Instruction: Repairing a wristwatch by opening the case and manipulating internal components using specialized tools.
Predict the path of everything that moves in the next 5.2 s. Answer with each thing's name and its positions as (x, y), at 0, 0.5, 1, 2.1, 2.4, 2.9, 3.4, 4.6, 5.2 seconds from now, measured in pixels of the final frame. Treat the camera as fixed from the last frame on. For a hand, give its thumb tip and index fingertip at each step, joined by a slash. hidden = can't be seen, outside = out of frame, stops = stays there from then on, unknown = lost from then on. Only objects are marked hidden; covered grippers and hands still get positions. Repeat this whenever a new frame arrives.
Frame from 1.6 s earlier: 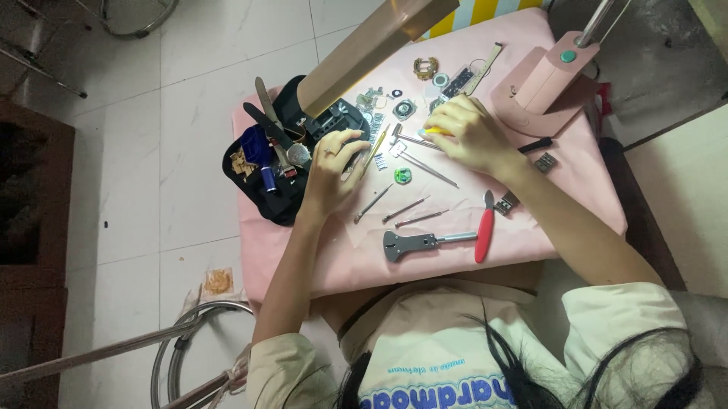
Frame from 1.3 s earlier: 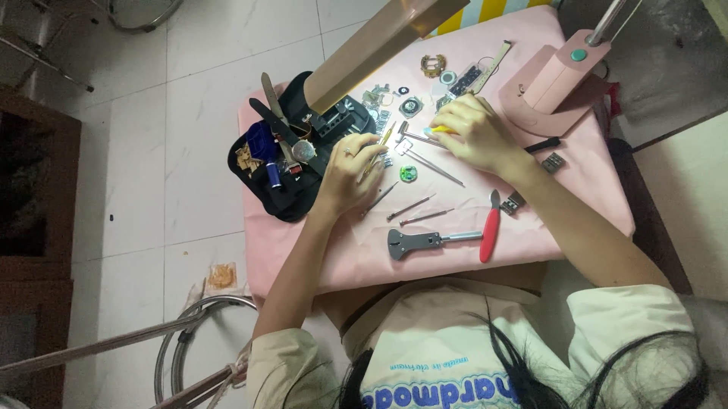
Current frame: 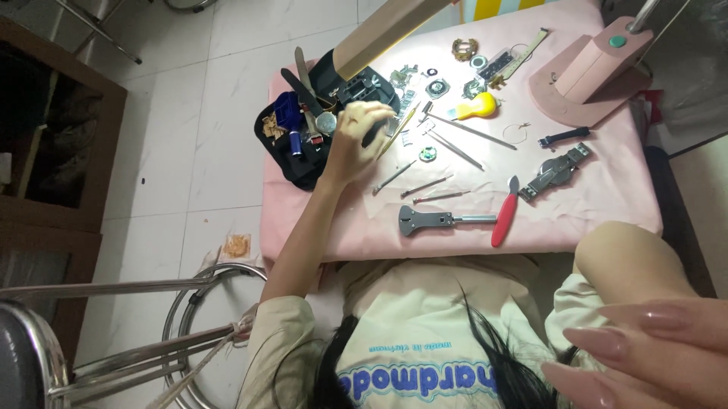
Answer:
black round wristwatch: (325, 123) (325, 123) (319, 120) (433, 105) (444, 106) (419, 117) (418, 108) (422, 117) (419, 116)
left hand: (386, 127)/(392, 117) (282, 92)/(281, 77) (318, 100)/(298, 92) (396, 123)/(401, 115) (397, 132)/(410, 106) (417, 136)/(415, 126) (424, 126)/(415, 101) (428, 133)/(421, 113) (427, 131)/(420, 114)
right hand: (586, 407)/(553, 374) (595, 385)/(566, 366) (417, 148)/(420, 143) (439, 116)/(436, 94) (451, 94)/(452, 105) (436, 100)/(444, 85) (442, 97)/(440, 107) (436, 101)/(436, 111) (435, 103)/(435, 111)

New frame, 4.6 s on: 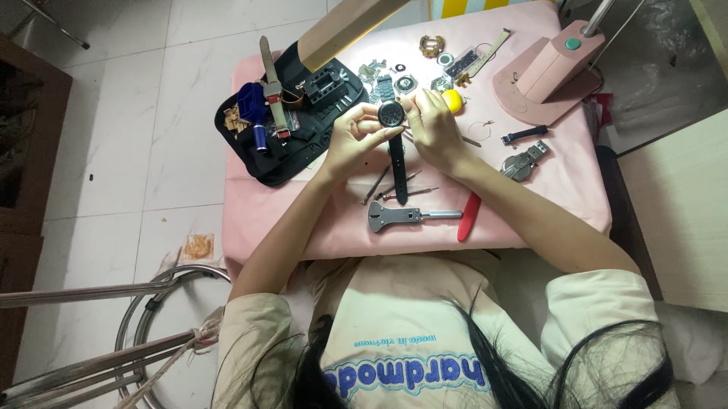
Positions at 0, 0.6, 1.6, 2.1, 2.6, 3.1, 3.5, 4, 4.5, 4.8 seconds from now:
right hand: (405, 99)/(406, 110) (404, 101)/(405, 109) (402, 101)/(403, 109) (406, 100)/(407, 114) (404, 101)/(404, 109) (406, 114)/(402, 109) (401, 108)/(401, 112) (405, 103)/(406, 120) stops

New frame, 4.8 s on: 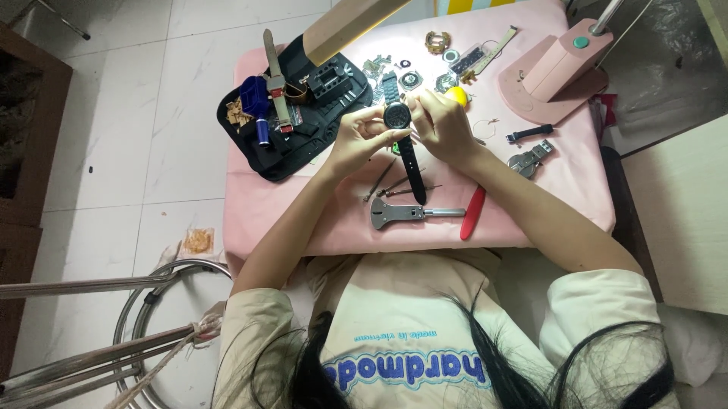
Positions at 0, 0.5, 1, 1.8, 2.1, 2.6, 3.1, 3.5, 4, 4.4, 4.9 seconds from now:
black round wristwatch: (397, 116) (359, 91) (319, 79) stops
square wristwatch with red strap: (275, 84) (275, 84) (276, 82) (292, 78) (306, 79) (372, 120) (376, 120) (374, 117) (373, 118) (392, 111) (375, 128)
left hand: (408, 132)/(403, 119) (367, 105)/(365, 87) (286, 87)/(264, 71) (284, 72)/(288, 70) (296, 72)/(301, 70) (360, 104)/(361, 103) (362, 103)/(367, 102) (357, 100)/(363, 100) (355, 99)/(362, 95) (352, 103)/(367, 81) (373, 113)/(388, 113)
right hand: (409, 98)/(416, 116) (404, 100)/(409, 102) (394, 118)/(401, 118) (391, 121)/(394, 101) (391, 122)/(394, 102) (384, 134)/(388, 100) (389, 128)/(387, 109) (392, 125)/(392, 107) (393, 127)/(394, 109) (410, 101)/(423, 119) (391, 122)/(392, 161)

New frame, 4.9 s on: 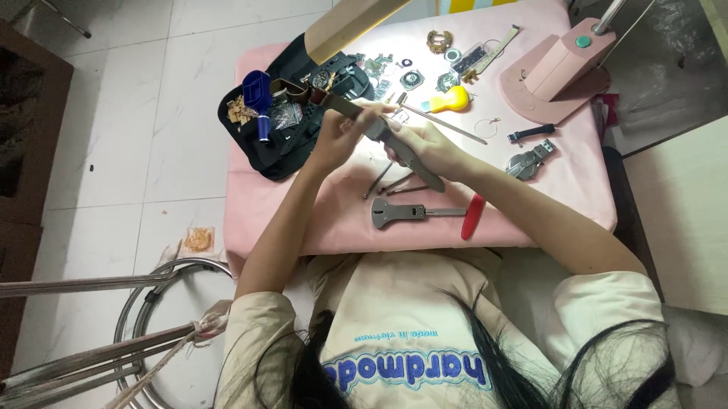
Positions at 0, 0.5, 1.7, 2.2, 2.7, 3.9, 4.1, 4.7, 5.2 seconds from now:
square wristwatch with red strap: (377, 127) (363, 129) (368, 137) (367, 129) (383, 128) (413, 112) (410, 113) (379, 123) (376, 131)
left hand: (375, 112)/(390, 112) (346, 91)/(358, 134) (366, 97)/(364, 139) (362, 90)/(359, 131) (385, 110)/(388, 103) (403, 135)/(396, 115) (392, 129)/(387, 108) (362, 105)/(376, 92) (373, 110)/(384, 94)
right hand: (393, 122)/(393, 160) (388, 132)/(389, 162) (375, 160)/(382, 164) (379, 147)/(387, 154) (383, 140)/(389, 137) (418, 93)/(405, 103) (416, 92)/(426, 115) (388, 156)/(376, 123) (376, 160)/(373, 143)

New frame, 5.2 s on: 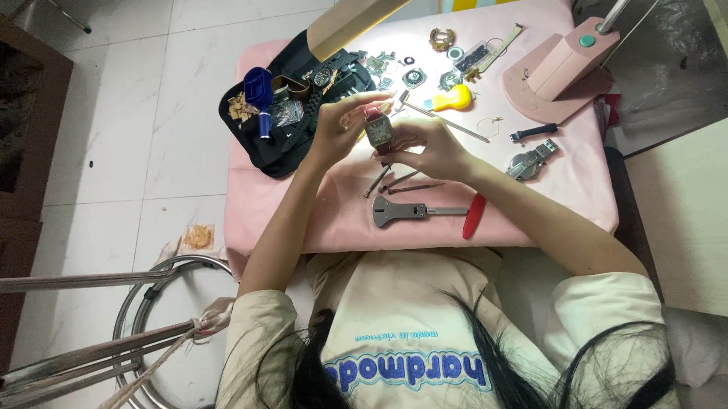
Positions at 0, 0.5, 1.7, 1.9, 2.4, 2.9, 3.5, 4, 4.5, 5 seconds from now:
square wristwatch with red strap: (379, 131) (381, 128) (302, 85) (302, 86) (298, 98) stops
metal tweezers: (431, 143) (431, 143) (431, 143) (431, 143) (433, 149) (434, 151) (427, 111) (435, 146) (433, 147) (430, 150)
left hand: (376, 110)/(387, 94) (379, 111)/(393, 101) (291, 81)/(283, 71) (288, 74)/(284, 66) (273, 65)/(276, 59) (277, 65)/(279, 60) (304, 74)/(308, 69) (376, 125)/(380, 113) (375, 123)/(379, 114) (374, 119)/(378, 112)
right hand: (379, 160)/(376, 143) (381, 156)/(379, 139) (416, 103)/(420, 102) (404, 136)/(415, 126) (416, 118)/(419, 117) (417, 139)/(419, 135) (423, 115)/(415, 107) (433, 142)/(439, 142) (430, 144)/(439, 143) (428, 145)/(438, 146)

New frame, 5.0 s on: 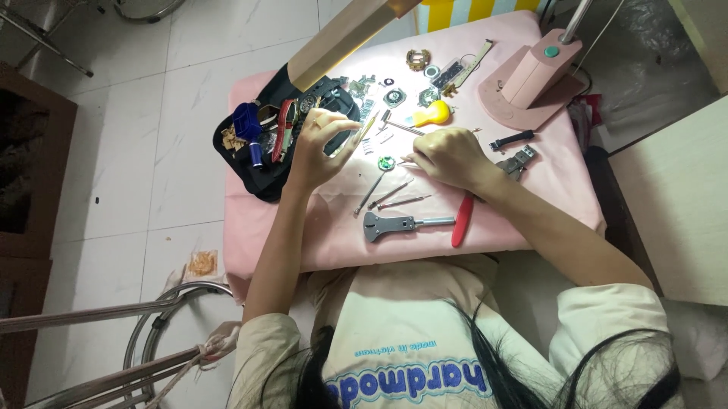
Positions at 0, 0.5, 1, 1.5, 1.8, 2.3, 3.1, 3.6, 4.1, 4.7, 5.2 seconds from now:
metal tweezers: (412, 160) (414, 141) (411, 136) (412, 138) (413, 142) (398, 141) (399, 142) (397, 143) (397, 142) (399, 142) (403, 150)
left hand: (357, 135)/(360, 128) (378, 143)/(385, 138) (379, 144)/(393, 141) (380, 144)/(391, 136) (370, 139)/(370, 138) (364, 134)/(365, 136) (369, 140)/(370, 140) (372, 142)/(371, 144) (376, 146)/(381, 145) (379, 147)/(385, 142) (380, 167)/(387, 148)
right hand: (412, 155)/(422, 155) (411, 139)/(420, 139) (416, 133)/(423, 133) (414, 135)/(420, 135) (416, 142)/(417, 136) (400, 143)/(409, 141) (404, 141)/(411, 139) (398, 142)/(407, 141) (401, 143)/(408, 140) (405, 142)/(408, 138) (413, 148)/(411, 143)

